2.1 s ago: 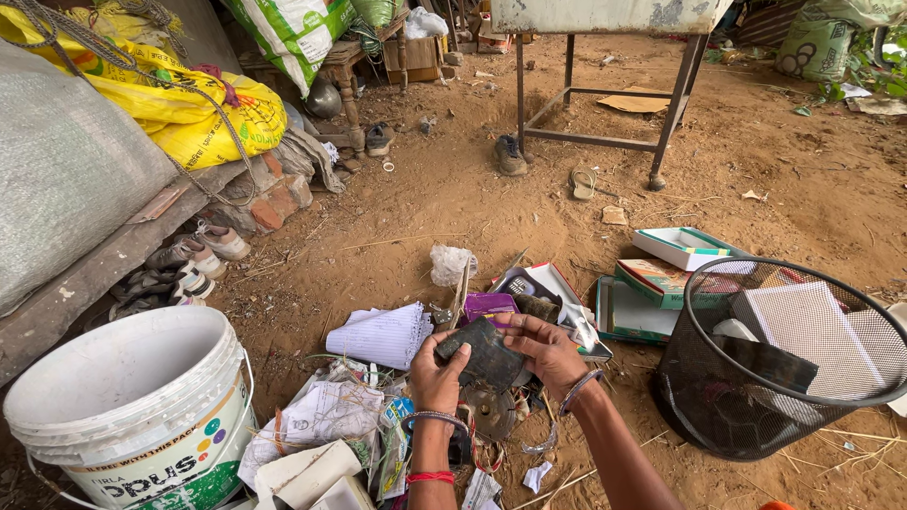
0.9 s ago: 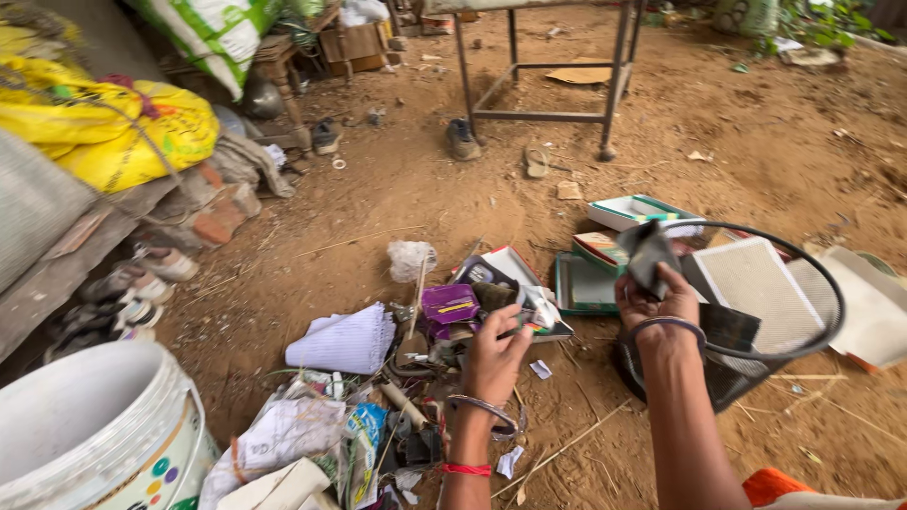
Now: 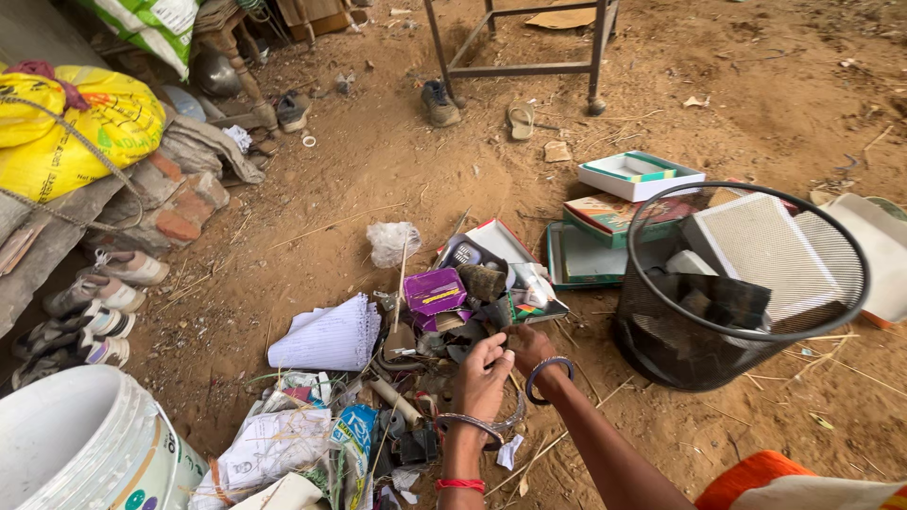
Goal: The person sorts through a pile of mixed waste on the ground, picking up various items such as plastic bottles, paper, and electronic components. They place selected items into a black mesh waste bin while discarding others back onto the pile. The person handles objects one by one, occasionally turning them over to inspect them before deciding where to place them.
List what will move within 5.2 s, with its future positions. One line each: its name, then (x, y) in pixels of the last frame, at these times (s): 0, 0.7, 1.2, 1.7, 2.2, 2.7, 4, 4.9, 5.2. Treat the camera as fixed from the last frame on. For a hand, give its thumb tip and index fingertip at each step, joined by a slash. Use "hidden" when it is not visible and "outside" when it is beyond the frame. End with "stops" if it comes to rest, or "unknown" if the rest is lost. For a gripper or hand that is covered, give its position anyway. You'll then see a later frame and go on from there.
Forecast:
black rubber tube piece with blue stripe: (482, 324) (495, 339) (474, 327) (451, 354) (445, 369) (458, 370) (488, 339) (478, 348) (510, 346)
left hand: (508, 353)/(500, 335) (477, 353)/(472, 338) (444, 340)/(445, 338) (432, 356)/(426, 349) (427, 373)/(407, 359) (434, 370)/(435, 354) (454, 392)/(455, 362) (452, 395)/(447, 373) (475, 363)/(461, 344)
right hand: (507, 345)/(507, 329) (521, 338)/(520, 325) (502, 333)/(501, 308) (480, 363)/(472, 327) (470, 346)/(469, 320) (467, 348)/(471, 331) (505, 308)/(507, 311) (484, 332)/(496, 333) (511, 322)/(523, 319)

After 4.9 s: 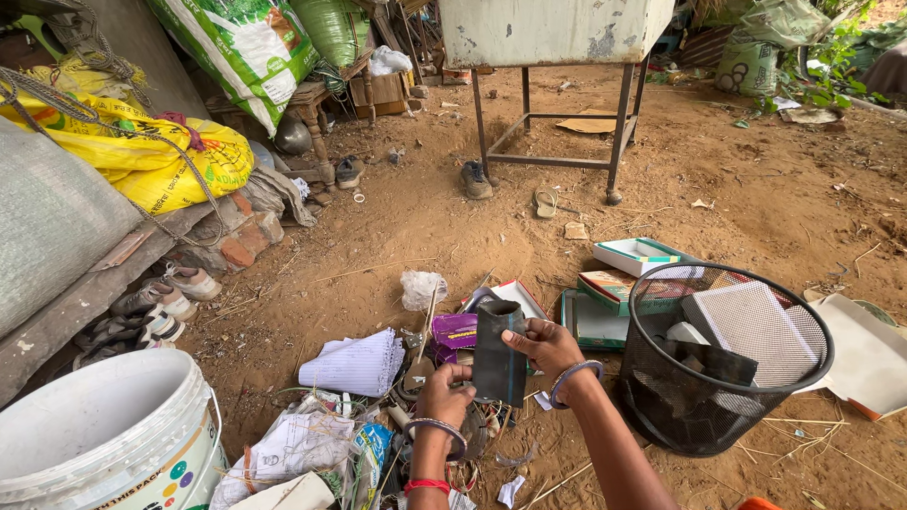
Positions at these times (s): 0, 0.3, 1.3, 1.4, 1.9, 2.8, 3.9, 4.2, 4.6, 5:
black rubber tube piece with blue stripe: (499, 351) (525, 352) hidden hidden hidden hidden hidden hidden hidden hidden
gray disc with center hole: hidden hidden (481, 380) (481, 380) (481, 380) (481, 380) (477, 379) (473, 376) (480, 383) (478, 359)
left hand: (473, 389)/(471, 373) (495, 362)/(485, 349) (576, 354)/(566, 340) (554, 357)/(546, 345) (466, 390)/(460, 383) (457, 423)/(456, 416) (460, 409)/(458, 402) (458, 404)/(457, 396) (458, 398)/(457, 390) (456, 388)/(454, 376)
right hand: (505, 335)/(514, 339) (527, 331)/(536, 333) (619, 292)/(613, 290) (597, 302)/(586, 297) (522, 357)/(513, 356) (493, 406)/(490, 402) (494, 390)/(491, 390) (496, 390)/(488, 387) (504, 389)/(500, 389) (508, 368)/(505, 357)

